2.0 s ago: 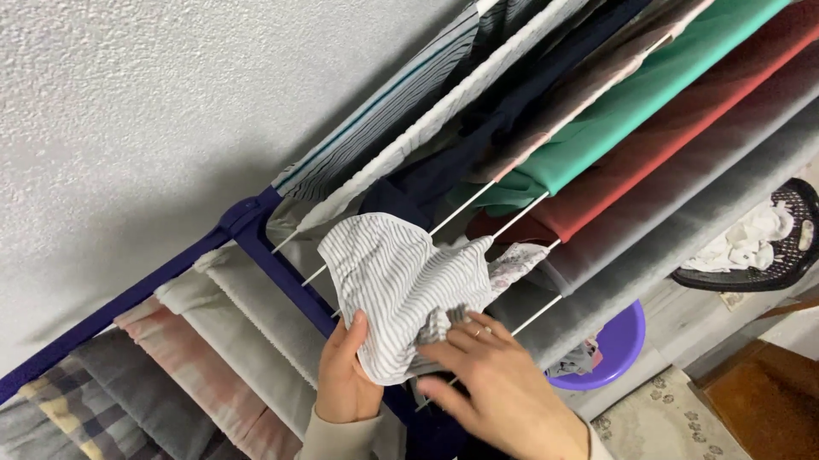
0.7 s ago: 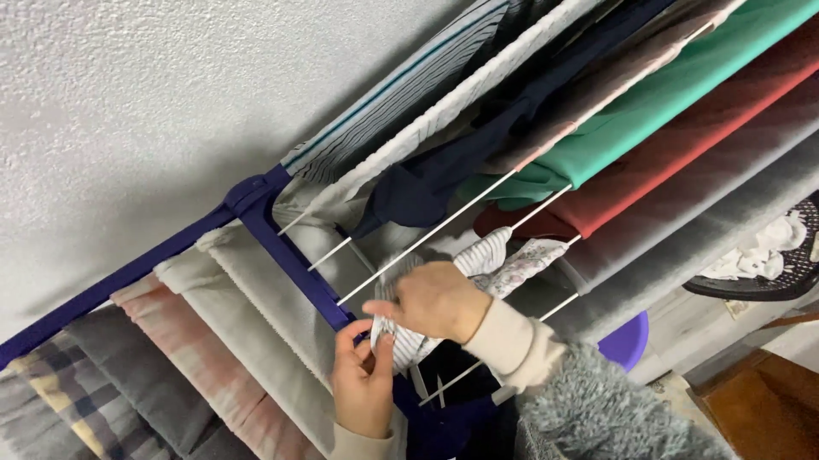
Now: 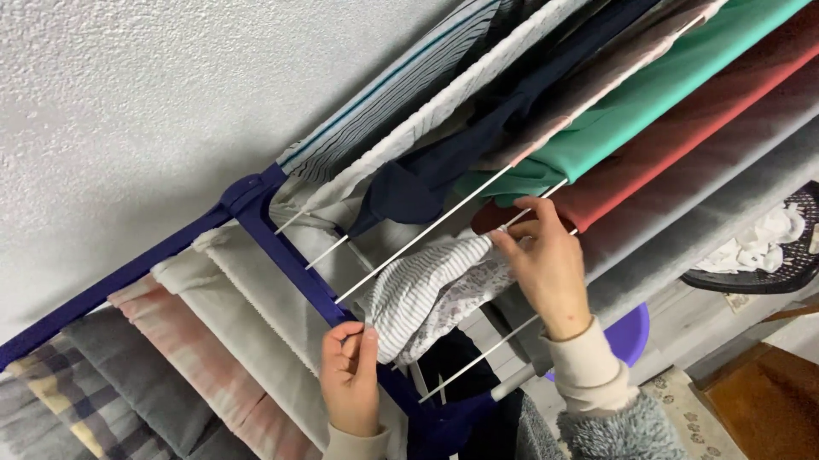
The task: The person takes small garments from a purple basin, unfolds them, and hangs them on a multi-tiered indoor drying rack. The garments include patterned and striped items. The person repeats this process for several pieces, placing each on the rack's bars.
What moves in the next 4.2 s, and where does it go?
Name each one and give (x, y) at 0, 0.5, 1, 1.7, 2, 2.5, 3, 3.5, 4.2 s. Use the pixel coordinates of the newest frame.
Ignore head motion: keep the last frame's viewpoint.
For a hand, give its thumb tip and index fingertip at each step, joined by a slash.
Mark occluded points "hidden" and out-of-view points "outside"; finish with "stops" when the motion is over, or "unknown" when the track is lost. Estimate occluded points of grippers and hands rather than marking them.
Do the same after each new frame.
gray and white striped underwear: (420, 284) (414, 277) (430, 266) (433, 281) (444, 268) (448, 253) stops
left hand: (368, 334)/(361, 329) (357, 328)/(353, 322) (346, 331)/(347, 325) (354, 314)/(355, 307) (324, 315)/(322, 308) (379, 315)/(376, 306) (393, 313)/(387, 305) (390, 315)/(390, 308) (400, 323)/(385, 311)
right hand: (495, 231)/(518, 207) (495, 228)/(503, 234) (532, 217)/(533, 235) (511, 218)/(509, 213) (568, 189)/(561, 179) (543, 193)/(532, 186) (579, 191)/(565, 183) (528, 201)/(521, 198) (545, 208)/(542, 185)

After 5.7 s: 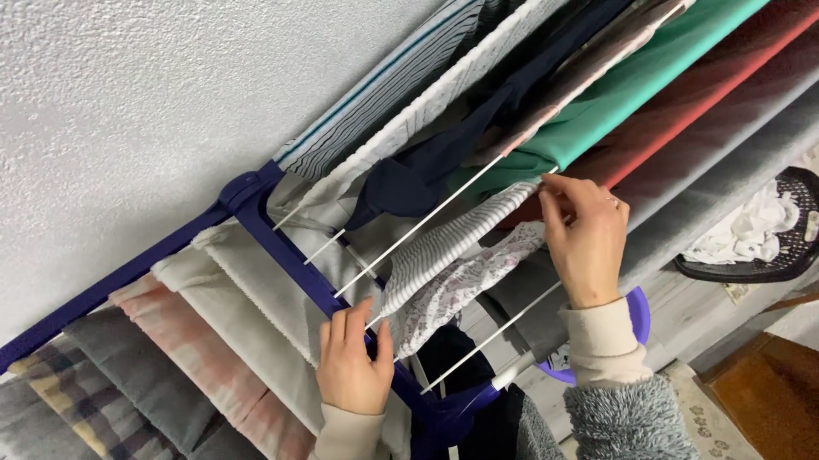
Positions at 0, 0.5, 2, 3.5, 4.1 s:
left hand: (383, 323)/(371, 302) (412, 366)/(420, 360) outside (579, 451)/(578, 448) (564, 422)/(563, 421)
right hand: (547, 194)/(542, 180) (623, 345)/(609, 349) outside (538, 435)/(530, 435) (517, 356)/(511, 349)

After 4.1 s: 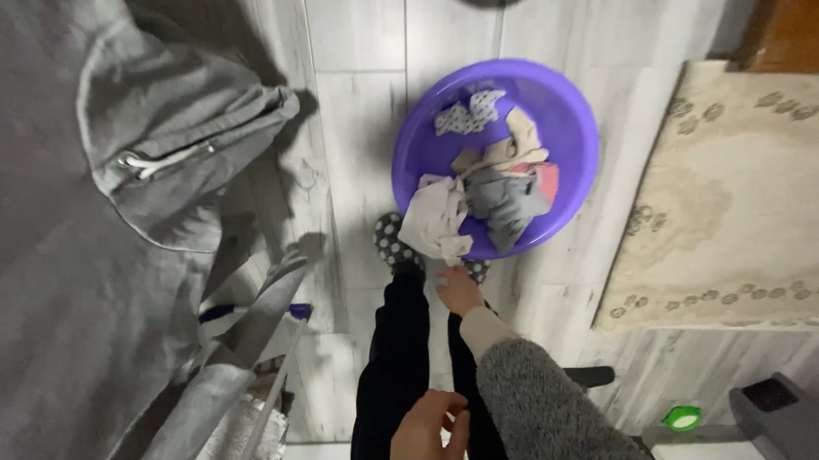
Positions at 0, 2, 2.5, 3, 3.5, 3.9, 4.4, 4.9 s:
white camisole: (435, 220) outside outside outside (691, 442) (696, 416) (518, 275) (557, 407)
left hand: (462, 412)/(466, 404) outside unknown
right hand: (440, 285)/(437, 274) outside unknown

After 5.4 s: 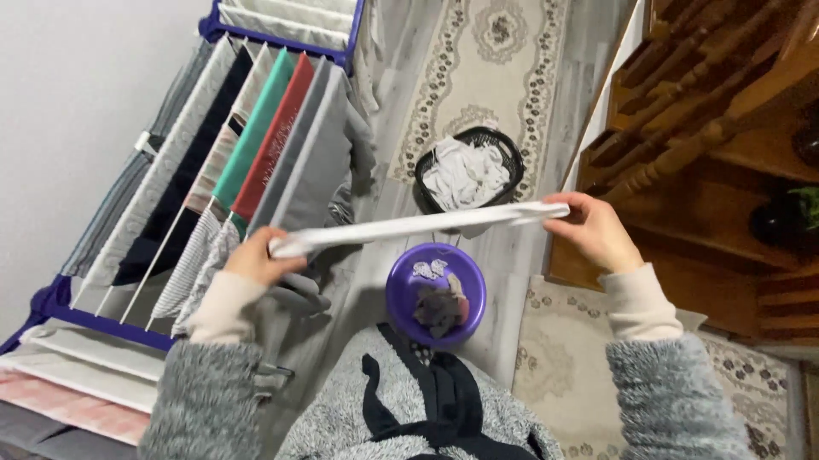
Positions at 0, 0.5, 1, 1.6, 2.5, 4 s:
white camisole: (420, 227) (371, 249) (337, 389) (324, 387) (358, 426) (346, 416)
left hand: (305, 263)/(287, 238) (198, 262)/(287, 269) (195, 366)/(200, 363) (44, 374)/(80, 384) (211, 412)/(215, 403) (203, 412)/(212, 401)
right hand: (544, 225)/(546, 200) (524, 248)/(511, 259) (499, 334)/(493, 330) (590, 347)/(576, 367) (513, 402)/(509, 385) (483, 387)/(475, 382)

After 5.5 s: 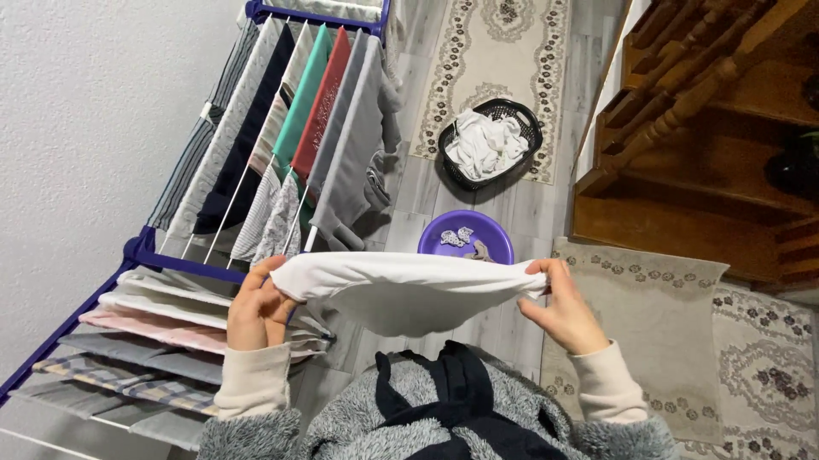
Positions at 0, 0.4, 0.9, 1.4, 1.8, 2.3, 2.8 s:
white camisole: (409, 289) (411, 274) (406, 285) (423, 282) (426, 255) (430, 227) (427, 317)
left hand: (277, 294)/(277, 259) (290, 274)/(282, 260) (275, 270)/(271, 257) (280, 274)/(282, 259) (298, 246)/(296, 247) (311, 331)/(309, 324) (310, 299)/(321, 286)
right hand: (523, 308)/(530, 276) (532, 289)/(529, 275) (532, 272)/(524, 264) (575, 248)/(555, 238) (545, 220)/(544, 206) (532, 326)/(521, 310) (557, 291)/(535, 281)

